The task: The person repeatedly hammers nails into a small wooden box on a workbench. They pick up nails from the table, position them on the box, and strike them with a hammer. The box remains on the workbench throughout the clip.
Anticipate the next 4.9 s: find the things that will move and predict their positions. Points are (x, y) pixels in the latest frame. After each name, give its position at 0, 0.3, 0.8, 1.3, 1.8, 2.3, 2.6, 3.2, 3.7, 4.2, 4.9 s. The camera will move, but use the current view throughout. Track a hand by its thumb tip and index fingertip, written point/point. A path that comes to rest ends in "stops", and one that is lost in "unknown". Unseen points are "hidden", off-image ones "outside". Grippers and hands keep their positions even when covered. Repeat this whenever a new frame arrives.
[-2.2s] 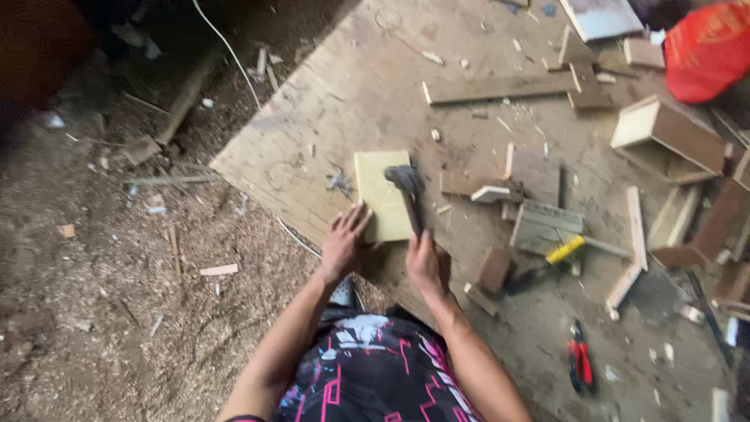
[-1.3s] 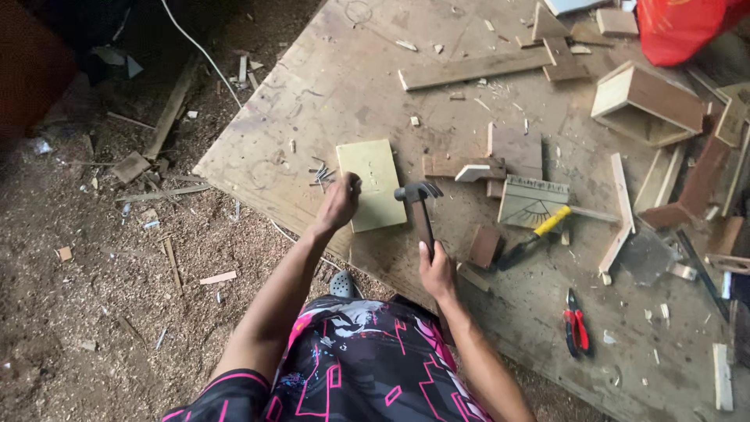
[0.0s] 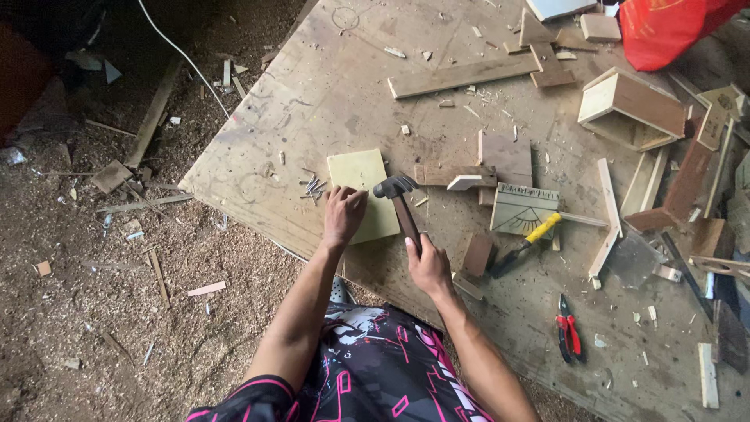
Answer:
claw hammer with wooden handle: (405, 218) (404, 215) (396, 215) (392, 215) (393, 214) (395, 217) (401, 211) (419, 209) (414, 226) (416, 235) (414, 196)
left hand: (366, 197)/(365, 194) (367, 196)/(365, 197) (367, 195)/(366, 194) (367, 196)/(366, 192) (355, 245)/(343, 218) (356, 244)/(344, 220) (356, 244)/(344, 220) (342, 225)/(338, 214) (339, 194)/(328, 183) (367, 230)/(337, 190) (367, 228)/(335, 189)
right hand: (408, 239)/(415, 245) (405, 235)/(413, 240) (401, 236)/(407, 234) (400, 235)/(408, 234) (400, 236)/(406, 237) (399, 238)/(406, 236) (403, 232)/(408, 231) (416, 231)/(422, 235) (416, 247)/(423, 250) (417, 243)/(434, 238) (416, 210)/(436, 190)

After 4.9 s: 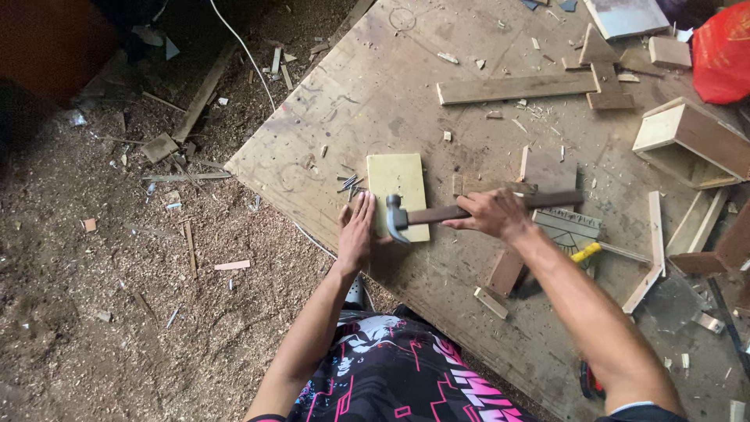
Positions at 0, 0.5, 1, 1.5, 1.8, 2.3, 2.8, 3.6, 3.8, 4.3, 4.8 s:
claw hammer with wooden handle: (448, 213) (457, 210) (452, 208) (456, 231) (455, 260) (450, 288) (465, 269) (434, 247) (427, 246) (432, 241) (430, 241)
small metal nail: hidden hidden hidden hidden hidden (349, 181) (394, 209) (401, 214) stops
left hand: (394, 238)/(367, 195) (397, 236)/(367, 194) (396, 236)/(367, 195) (388, 231)/(369, 197) (347, 207)/(354, 189) (345, 189)/(351, 181) (396, 211)/(398, 206) (402, 216)/(399, 213) stops
right hand: (448, 229)/(471, 210) (461, 221)/(483, 194) (455, 227)/(476, 198) (458, 245)/(470, 214) (454, 275)/(478, 264) (450, 297)/(462, 301) (468, 282)/(471, 299) (435, 264)/(440, 273) (429, 262)/(435, 270) stops

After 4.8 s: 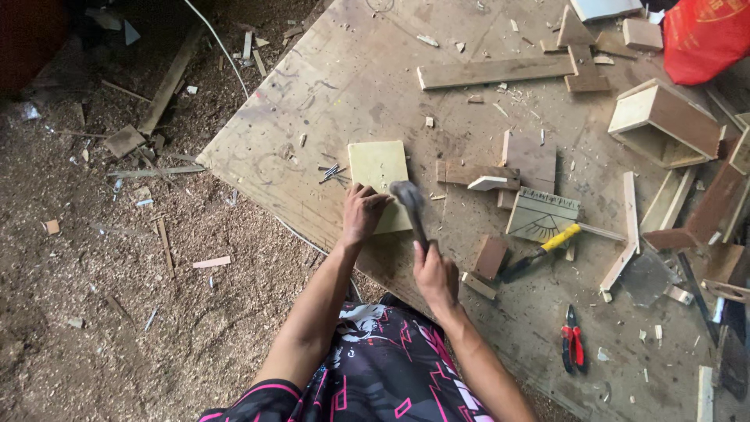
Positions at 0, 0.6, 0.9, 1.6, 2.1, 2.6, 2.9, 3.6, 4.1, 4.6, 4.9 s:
claw hammer with wooden handle: (417, 225) (422, 230) (428, 224) (431, 248) (432, 257) (430, 249) (425, 244) (421, 240) (426, 244) (431, 237) (428, 232)
small metal nail: hidden hidden hidden hidden (360, 191) (383, 215) (385, 208) (388, 208) (389, 207) (386, 203) (390, 209)
left hand: (390, 204)/(388, 200) (373, 233)/(358, 203) (375, 237)/(356, 204) (325, 196)/(337, 184) (361, 194)/(363, 189) (388, 218)/(389, 212) (387, 220)/(387, 210) (388, 219)/(390, 207) (387, 220)/(390, 209) (380, 224)/(385, 199) (373, 230)/(366, 205)
right hand: (416, 243)/(424, 253) (420, 253)/(423, 254) (427, 247)/(428, 254) (428, 271)/(432, 280) (431, 280)/(435, 288) (429, 269)/(434, 279) (423, 264)/(428, 272) (421, 262)/(424, 267) (421, 262)/(426, 267) (426, 259)/(431, 264) (431, 254)/(431, 261)

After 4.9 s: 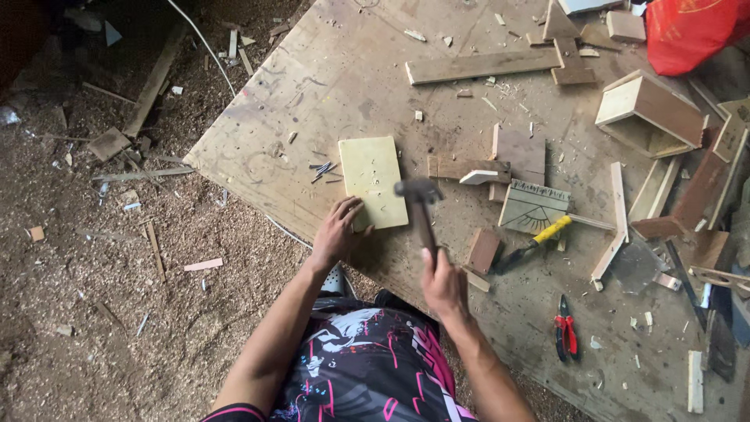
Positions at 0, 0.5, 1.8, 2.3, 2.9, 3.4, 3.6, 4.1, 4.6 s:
claw hammer with wooden handle: (424, 227) (422, 234) (434, 247) (436, 249) (427, 252) (424, 253) (423, 254) (420, 256) (423, 248)
small metal nail: hidden hidden (337, 164) (379, 220) (386, 218) stops
left hand: (369, 227)/(361, 202) (351, 223)/(360, 200) (340, 178)/(338, 176) (386, 220)/(387, 217) (383, 227)/(387, 217) (379, 228)/(389, 217) (380, 229)/(389, 220) (377, 238)/(387, 219) (363, 236)/(365, 213)
right hand: (428, 250)/(427, 257) (420, 258)/(425, 263) (433, 269)/(438, 279) (435, 271)/(436, 283) (427, 273)/(433, 281) (426, 274)/(430, 276) stops

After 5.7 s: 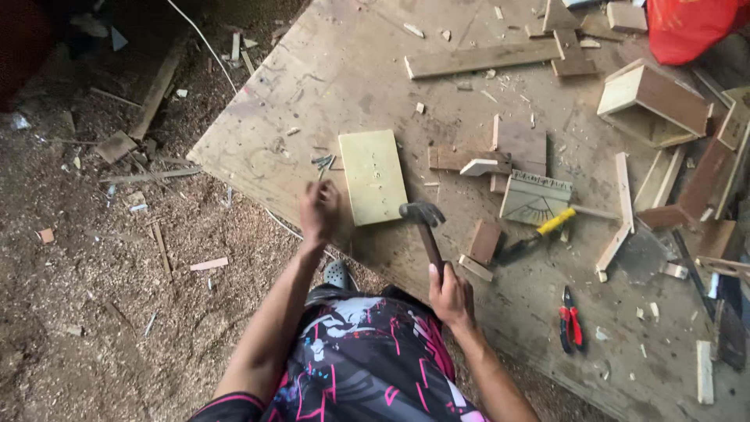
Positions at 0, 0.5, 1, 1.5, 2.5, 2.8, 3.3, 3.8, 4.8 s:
claw hammer with wooden handle: (430, 245) (439, 242) (436, 224) (426, 196) (393, 169) (399, 166) (394, 164) (397, 152) (419, 159)
small metal nail: hidden (329, 160) (363, 155) (368, 148) stops
left hand: (334, 188)/(330, 183) (336, 167)/(336, 163) (358, 151)/(361, 147) (366, 149)/(371, 143) (364, 151)/(370, 145) (364, 149)/(369, 143) (363, 150)/(367, 145) (349, 185)/(336, 163) (311, 200)/(328, 171)
right hand: (432, 267)/(437, 271) (441, 264)/(445, 272) (437, 246)/(442, 255) (428, 216)/(435, 230) (400, 185)/(404, 193) (403, 182)/(403, 190) (398, 180)/(403, 190) (403, 172)/(407, 182) (420, 181)/(425, 190)

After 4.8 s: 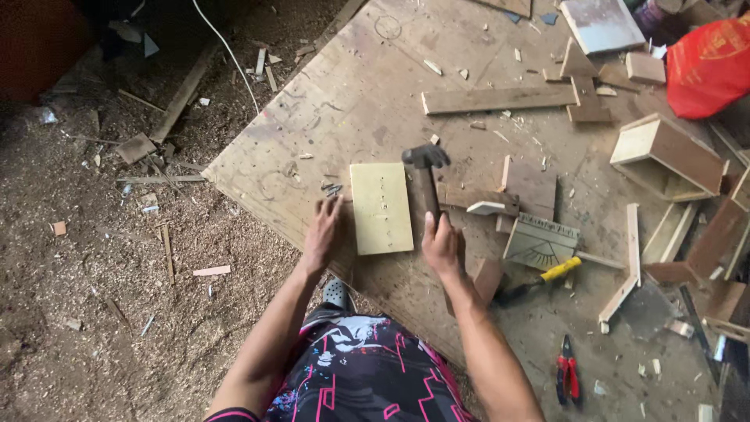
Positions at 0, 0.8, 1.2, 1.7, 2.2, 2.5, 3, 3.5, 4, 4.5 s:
claw hammer with wooden handle: (430, 193) (427, 216) (421, 203) (411, 190) (408, 183) (405, 182) (408, 187) (421, 181) (432, 163) (432, 179)
left hand: (320, 222)/(340, 195) (376, 173)/(377, 169) (376, 177)/(376, 171) (373, 177)/(377, 172) (372, 176)/(375, 171) (371, 176)/(376, 172) (372, 179)/(377, 174) (358, 177)/(350, 154) (355, 228)/(346, 202) (357, 229)/(349, 204)
right hand: (429, 215)/(434, 224) (429, 233)/(434, 242) (423, 220)/(429, 229) (414, 211)/(418, 221) (412, 204)/(412, 209) (410, 203)/(419, 210) (411, 206)/(415, 209) (417, 203)/(423, 206) (423, 189)/(427, 198) (420, 199)/(426, 213)

